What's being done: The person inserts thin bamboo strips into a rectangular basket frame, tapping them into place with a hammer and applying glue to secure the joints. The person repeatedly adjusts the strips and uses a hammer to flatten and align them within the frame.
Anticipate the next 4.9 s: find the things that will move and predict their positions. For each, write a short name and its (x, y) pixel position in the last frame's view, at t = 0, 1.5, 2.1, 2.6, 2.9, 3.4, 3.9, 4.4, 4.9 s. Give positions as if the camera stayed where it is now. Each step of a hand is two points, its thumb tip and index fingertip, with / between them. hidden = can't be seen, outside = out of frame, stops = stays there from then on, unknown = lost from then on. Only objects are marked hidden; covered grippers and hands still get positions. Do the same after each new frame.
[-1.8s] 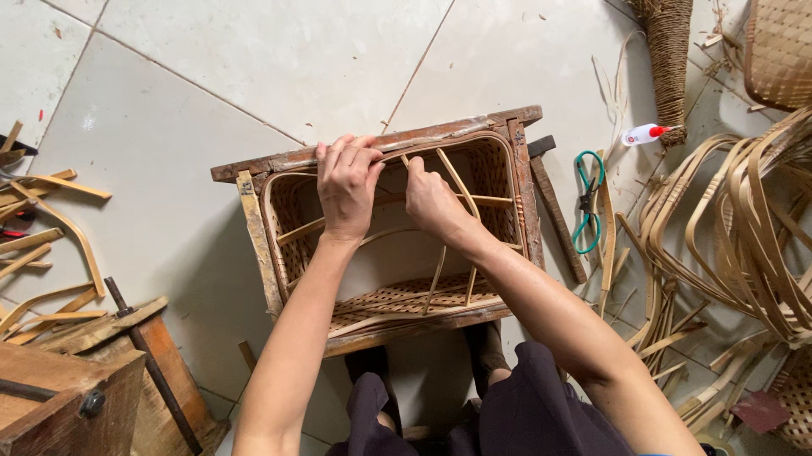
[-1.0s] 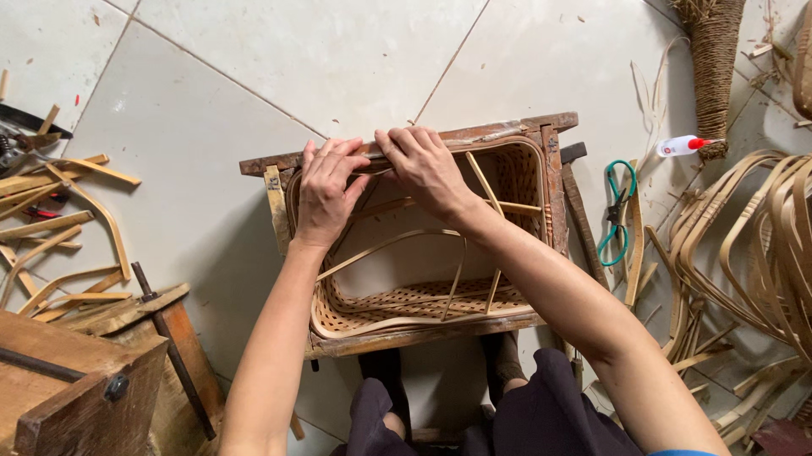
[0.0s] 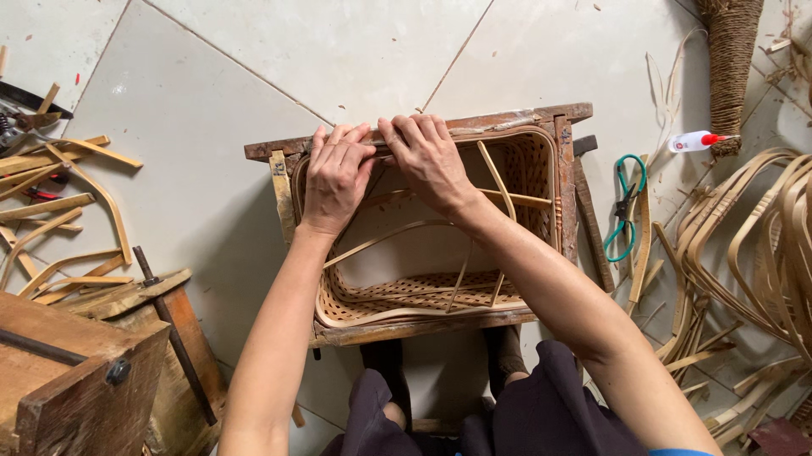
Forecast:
wooden frame with woven basket: (425, 224) (425, 228) (394, 241) (431, 241) (429, 241) (433, 237) (430, 240) (432, 239) (437, 238)
thin bamboo strip: (643, 238) (643, 238) (643, 238) (671, 244) (669, 171) (457, 266) (457, 255) (453, 265) (455, 252)
left hand: (370, 160)/(369, 150) (400, 344)/(402, 305) (399, 355)/(391, 324) (431, 357)/(428, 325) (433, 353)/(429, 326) (424, 340)/(428, 325) (400, 171)/(396, 150) (398, 171)/(392, 161) (363, 177)/(367, 168)
right hand: (389, 145)/(375, 102) (436, 325)/(413, 304) (559, 259)/(549, 244) (665, 195)/(675, 187) (659, 127)/(646, 126) (443, 170)/(437, 181) (427, 180)/(432, 180) (421, 184)/(422, 181) (398, 164)/(385, 129)

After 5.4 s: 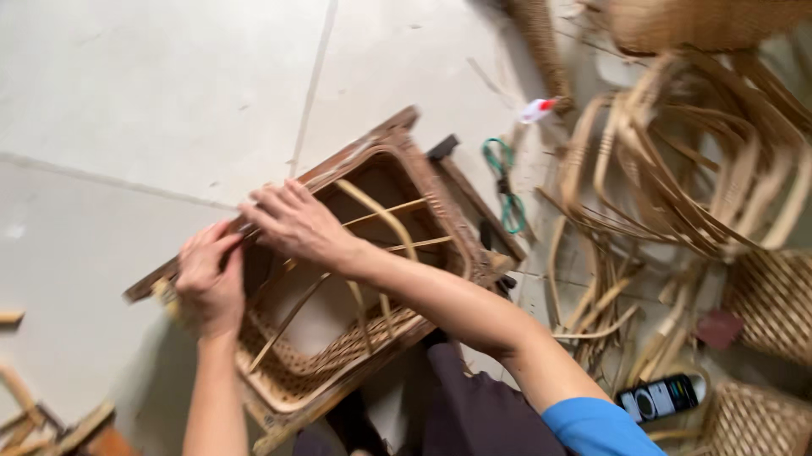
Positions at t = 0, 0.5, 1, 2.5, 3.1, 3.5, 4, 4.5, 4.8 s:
wooden frame with woven basket: (345, 279) (347, 282) (345, 266) (323, 263) (330, 258) (347, 246) (340, 258) stops
thin bamboo strip: (514, 190) (520, 183) (548, 157) (334, 276) (329, 271) stops
left hand: (237, 242)/(233, 235) (243, 245)/(236, 243) (248, 238)/(242, 230) (249, 220)/(242, 219) (199, 308)/(153, 294) (300, 369)/(248, 334) (292, 367)/(232, 352) (352, 353)/(349, 343) (344, 365)/(339, 346)
right hand: (269, 225)/(247, 193) (511, 129)/(516, 133) (532, 102)/(534, 106) (274, 228)/(275, 227) (385, 213)/(365, 197) (508, 235)/(513, 221) (487, 265)/(491, 246) (490, 269)/(492, 249) (501, 267)/(505, 253)

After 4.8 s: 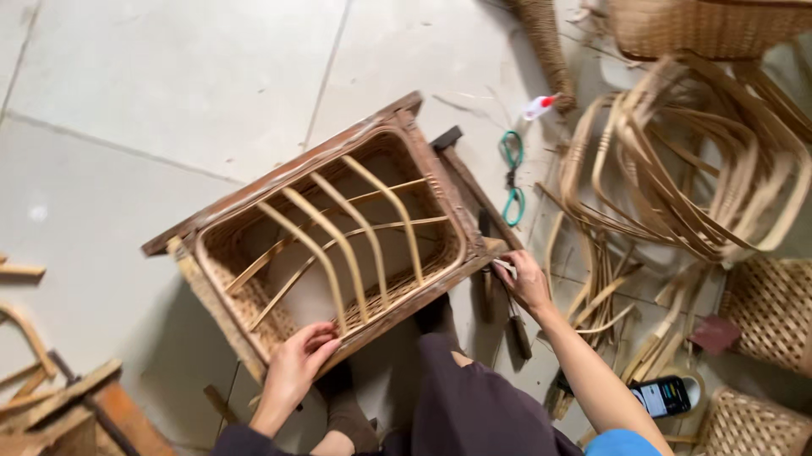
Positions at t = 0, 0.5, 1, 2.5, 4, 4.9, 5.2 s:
hammer with wooden handle: (478, 193) (472, 177) (529, 163) (439, 310) (517, 278) (478, 190) (445, 147)
left hand: (334, 343)/(331, 325) (324, 347)/(321, 327) (328, 337)/(328, 321) (335, 327)/(328, 315) (327, 355)/(354, 317) (344, 356)/(352, 318) (256, 317)/(204, 296)
right hand: (496, 259)/(500, 246) (454, 171)/(462, 147) (504, 150)/(511, 135) (428, 322)/(401, 298) (503, 279)/(506, 267) (467, 195)/(467, 166) (433, 149)/(427, 120)

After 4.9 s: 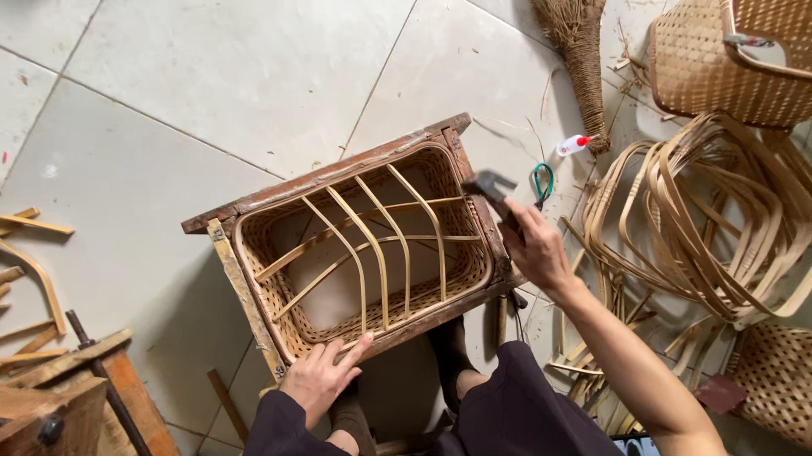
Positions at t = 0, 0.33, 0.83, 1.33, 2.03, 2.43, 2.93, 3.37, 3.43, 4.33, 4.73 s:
wooden frame with woven basket: (364, 250) (367, 253) (373, 251) (374, 242) (376, 234) (377, 231) (376, 236) (372, 238) (372, 239) (362, 249) (362, 253)
hammer with wooden handle: (515, 224) (489, 177) (439, 167) (355, 209) (331, 249) (371, 326) (482, 299) (480, 338) (478, 335) (536, 273) (493, 201)
left hand: (353, 371)/(367, 334) (272, 318)/(224, 290) (282, 322)/(254, 293) (296, 324)/(255, 288) (288, 315)/(254, 285) (238, 319)/(258, 286) (352, 354)/(358, 323) (347, 352)/(360, 323) (345, 352)/(360, 323) (341, 363)/(357, 334) (348, 365)/(356, 333)
right hand: (502, 227)/(507, 198) (476, 177)/(475, 148) (430, 174)/(423, 145) (330, 209)/(314, 179) (297, 254)/(272, 232) (377, 330)/(316, 323) (467, 310)/(455, 290) (474, 338)/(453, 312) (469, 336)/(449, 312) (518, 279)/(520, 257) (480, 203)/(481, 170)

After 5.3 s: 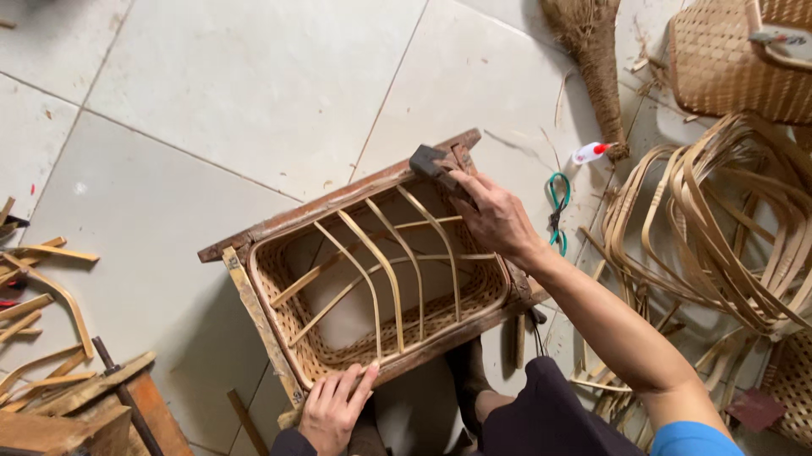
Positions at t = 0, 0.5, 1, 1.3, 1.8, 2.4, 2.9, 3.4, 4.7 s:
hammer with wooden handle: (472, 199) (446, 210) (496, 187) (496, 187) (478, 193) (501, 206) (483, 187) (507, 230) (528, 250)
left hand: (366, 396)/(372, 363) (364, 391)/(371, 361) (364, 393)/(373, 360) (363, 392)/(373, 360) (362, 394)/(371, 360) (364, 387)/(372, 358) (361, 391)/(373, 358) (361, 389)/(372, 358) (271, 314)/(252, 287)
right hand: (456, 203)/(450, 175) (441, 211)/(430, 180) (486, 194)/(489, 166) (479, 196)/(481, 168) (475, 196)/(472, 167) (500, 211)/(502, 185) (481, 193)/(485, 165) (512, 233)/(514, 206) (562, 244)/(572, 238)

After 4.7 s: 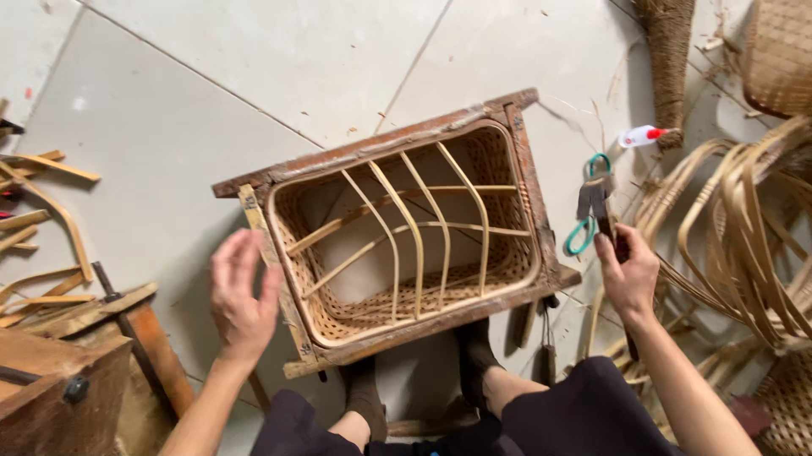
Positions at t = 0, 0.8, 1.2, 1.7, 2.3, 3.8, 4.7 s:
wooden frame with woven basket: (400, 234) (411, 230) (422, 178) (399, 208) (394, 219) (398, 213) (390, 199)
hammer with wooden handle: (612, 253) (560, 213) (560, 213) (551, 197) (544, 185) (460, 246) (314, 230)
left hand: (279, 271)/(261, 240) (297, 273)/(278, 233) (261, 263)/(251, 236) (270, 237)/(256, 230) (265, 233)/(238, 216) (279, 224)/(242, 204) (270, 216)/(231, 195)
right hand: (597, 237)/(609, 231) (518, 196)/(517, 175) (566, 170)/(567, 153) (526, 177)/(526, 153) (562, 184)/(585, 177) (437, 276)/(465, 278) (334, 272)/(337, 268)

